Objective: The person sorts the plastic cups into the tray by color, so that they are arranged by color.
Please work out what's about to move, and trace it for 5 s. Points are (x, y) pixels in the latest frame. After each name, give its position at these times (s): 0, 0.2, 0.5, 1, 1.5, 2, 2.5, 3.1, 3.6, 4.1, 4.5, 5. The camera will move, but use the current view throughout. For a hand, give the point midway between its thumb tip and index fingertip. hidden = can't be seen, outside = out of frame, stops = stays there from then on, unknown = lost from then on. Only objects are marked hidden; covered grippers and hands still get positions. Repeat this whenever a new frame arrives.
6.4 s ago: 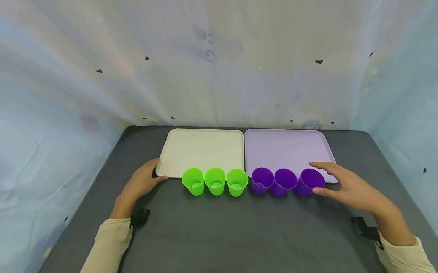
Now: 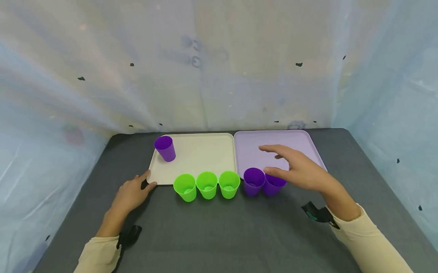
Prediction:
purple plastic cup: (274, 184) (274, 184) (274, 184) (275, 181) (275, 181) (274, 180) (274, 181) (274, 180) (275, 180) (275, 180) (285, 172) (284, 170)
right hand: (259, 160) (270, 170) (273, 177) (270, 178) (271, 178) (270, 178) (271, 179) (271, 177) (270, 178) (272, 178) (281, 169) (282, 166)

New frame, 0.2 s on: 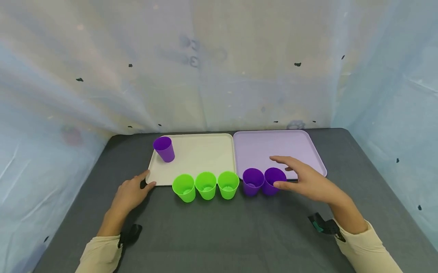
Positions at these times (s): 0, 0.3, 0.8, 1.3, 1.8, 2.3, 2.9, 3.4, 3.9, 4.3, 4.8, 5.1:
purple plastic cup: (274, 180) (274, 180) (274, 182) (274, 181) (273, 181) (273, 181) (273, 181) (274, 181) (274, 181) (284, 172) (283, 170) (278, 160)
right hand: (269, 170) (272, 177) (269, 178) (270, 178) (270, 179) (270, 179) (270, 178) (269, 179) (271, 178) (280, 169) (281, 166) (274, 158)

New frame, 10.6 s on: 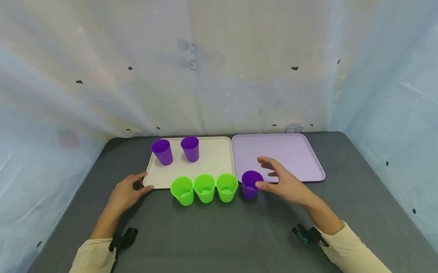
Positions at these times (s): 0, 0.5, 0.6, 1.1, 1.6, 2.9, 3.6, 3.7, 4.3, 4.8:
right hand: (254, 170) (253, 181) stops

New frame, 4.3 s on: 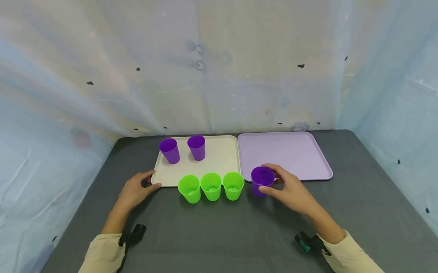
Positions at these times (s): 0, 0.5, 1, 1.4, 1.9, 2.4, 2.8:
purple plastic cup: (262, 180) (262, 181) (261, 179) (260, 166) (246, 156) (229, 148) (226, 147)
right hand: (258, 178) (257, 179) (258, 176) (256, 163) (243, 152) (225, 143) (223, 143)

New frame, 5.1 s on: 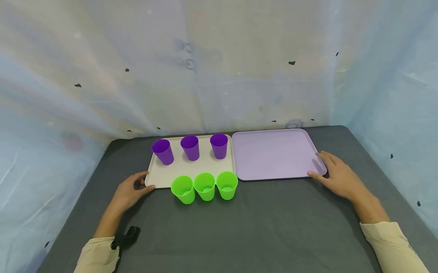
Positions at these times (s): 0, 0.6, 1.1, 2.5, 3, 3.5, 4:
green plastic cup: (183, 190) (183, 190) (184, 189) (177, 187) (176, 184) (182, 178) (192, 163)
left hand: (148, 179) (152, 170) (179, 184) (176, 184) (175, 183) (183, 179) (194, 164)

